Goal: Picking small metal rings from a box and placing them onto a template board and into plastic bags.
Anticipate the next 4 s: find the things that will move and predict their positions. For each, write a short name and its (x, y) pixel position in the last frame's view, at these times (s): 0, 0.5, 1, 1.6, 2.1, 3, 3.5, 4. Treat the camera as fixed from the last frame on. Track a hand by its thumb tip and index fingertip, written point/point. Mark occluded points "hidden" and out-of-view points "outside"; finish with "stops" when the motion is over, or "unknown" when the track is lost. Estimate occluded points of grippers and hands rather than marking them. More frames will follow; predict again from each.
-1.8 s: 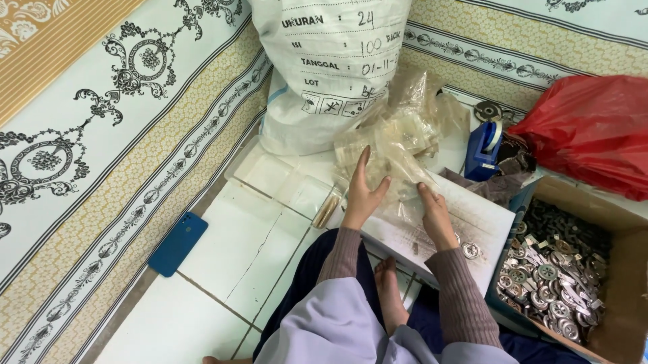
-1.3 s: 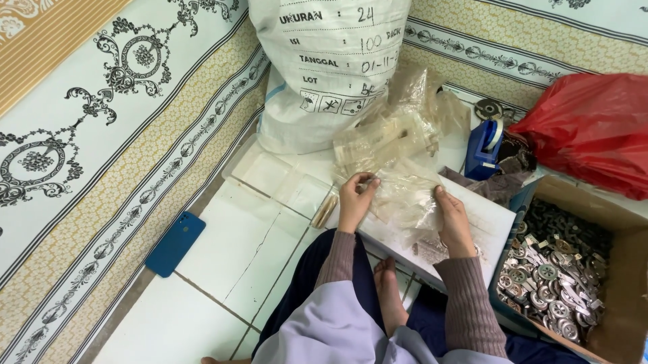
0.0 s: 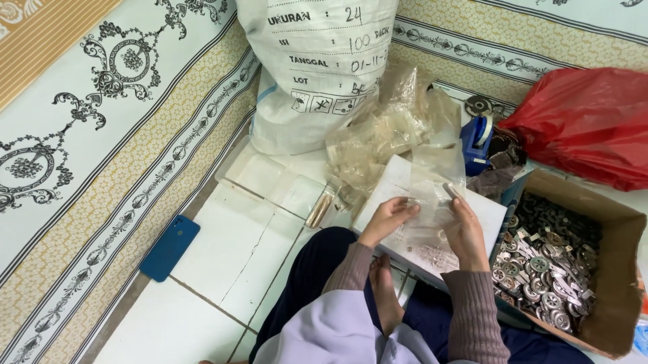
clear plastic bag: (433, 192) (434, 217) (430, 245) (428, 237) (430, 239) (442, 233) (440, 229) (431, 230)
round metal buckle: hidden hidden hidden (442, 231) (449, 230) (441, 213) hidden hidden
left hand: (419, 206)/(411, 199) (408, 209)/(391, 206) (456, 256)/(449, 245) (411, 226)/(409, 225) (426, 235)/(420, 233) (433, 224)/(432, 221) (440, 229)/(439, 227) (419, 207)/(416, 205)
right hand: (456, 202)/(450, 191) (469, 220)/(466, 221) (451, 241)/(451, 250) (442, 239)/(445, 223) (443, 231)/(446, 224) (472, 218)/(471, 210) (449, 234)/(462, 211) (443, 245)/(445, 225)

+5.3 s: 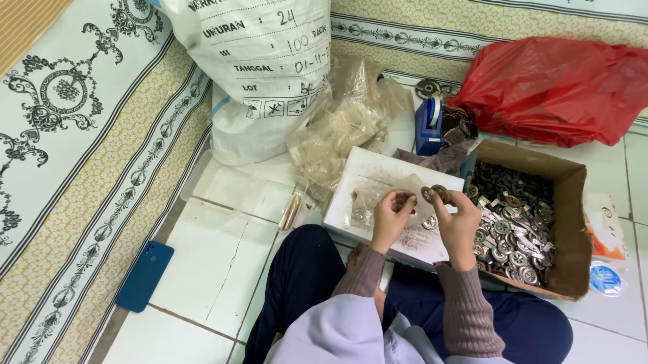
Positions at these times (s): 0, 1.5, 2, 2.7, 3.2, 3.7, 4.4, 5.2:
clear plastic bag: (383, 204) (383, 189) (390, 201) (389, 189) (393, 190) (397, 196) (403, 193) (408, 199)
round metal buckle: (435, 193) (462, 191) (444, 194) hidden hidden hidden hidden hidden
left hand: (415, 198)/(413, 195) (390, 178)/(389, 174) (414, 191)/(412, 187) (384, 175)/(384, 173) (400, 178)/(399, 175) (416, 191)/(414, 187) (398, 185)/(397, 182) (425, 192)/(423, 188)
right hand: (428, 189)/(433, 199) (455, 190)/(451, 196) (441, 196)/(455, 179) (436, 193)/(431, 181) (408, 227)/(407, 210) (399, 223)/(410, 223) (461, 193)/(454, 182) (425, 223)/(429, 215)

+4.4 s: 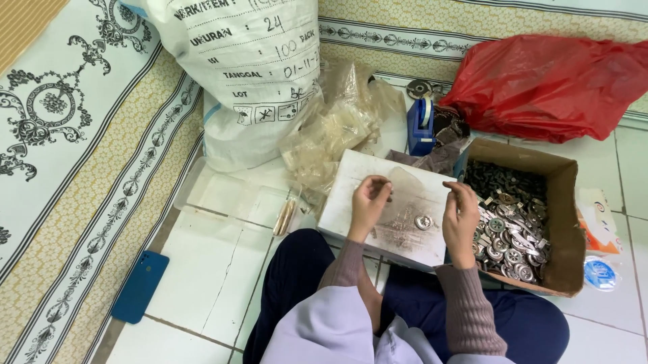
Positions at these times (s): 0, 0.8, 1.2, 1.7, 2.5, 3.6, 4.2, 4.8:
round metal buckle: hidden (430, 219) (467, 194) (440, 202) (442, 197) (444, 203) (446, 208) (451, 199)
left hand: (390, 186)/(389, 183) (418, 193)/(415, 189) (418, 195)/(416, 191) (425, 202)/(424, 197) (422, 202)/(423, 196) (426, 201)/(427, 195) (419, 199)/(419, 193) (410, 194)/(410, 189)
right hand: (453, 193)/(446, 182) (420, 223)/(424, 215) (472, 193)/(480, 186) (440, 206)/(437, 187) (443, 196)/(449, 186) (440, 198)/(449, 187) (437, 204)/(442, 183) (449, 199)/(458, 178)

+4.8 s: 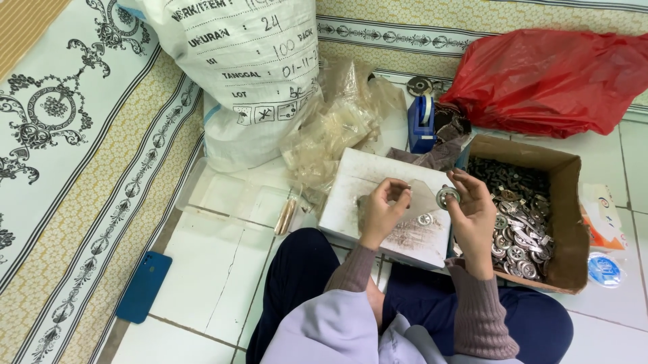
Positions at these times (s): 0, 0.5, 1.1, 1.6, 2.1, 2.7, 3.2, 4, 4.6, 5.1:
clear plastic bag: (400, 202) (401, 202) (397, 202) (403, 204) (395, 207) (410, 184) (463, 177) (431, 228) (429, 238) (432, 210)
round metal buckle: (425, 219) (425, 219) (419, 217) (430, 209) (412, 193) hidden hidden hidden hidden hidden
left hand: (407, 192)/(407, 187) (398, 188)/(399, 184) (388, 181)/(388, 178) (399, 188)/(399, 184) (404, 188)/(403, 183) (399, 174)/(400, 171) (394, 195)/(389, 177) (414, 242)/(411, 231) (414, 234)/(418, 226) (415, 212)/(418, 207)
right hand: (446, 197)/(455, 175) (452, 189)/(453, 175) (420, 228)/(419, 210) (423, 213)/(426, 205) (412, 196)/(422, 176) (388, 218)/(411, 186) (451, 200)/(436, 184) (455, 233)/(450, 215) (442, 240)/(434, 235) (443, 224)/(437, 219)

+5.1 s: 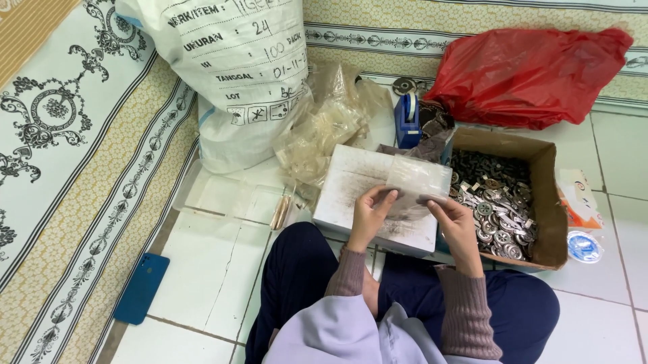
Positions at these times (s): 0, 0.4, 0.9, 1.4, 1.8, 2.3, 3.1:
clear plastic bag: (415, 190) (404, 202) (400, 205) (397, 203) (402, 205) (402, 219) (406, 219)
left hand: (400, 193)/(402, 189) (392, 188)/(398, 183) (382, 192)/(389, 190) (385, 193)/(382, 173) (377, 194)/(387, 188) (388, 207)/(388, 196) (383, 204)/(391, 206)
right hand: (425, 202)/(419, 198) (430, 198)/(427, 190) (437, 191)/(429, 191) (424, 194)/(433, 174) (433, 195)/(427, 190) (434, 217)/(433, 212) (442, 209)/(433, 213)

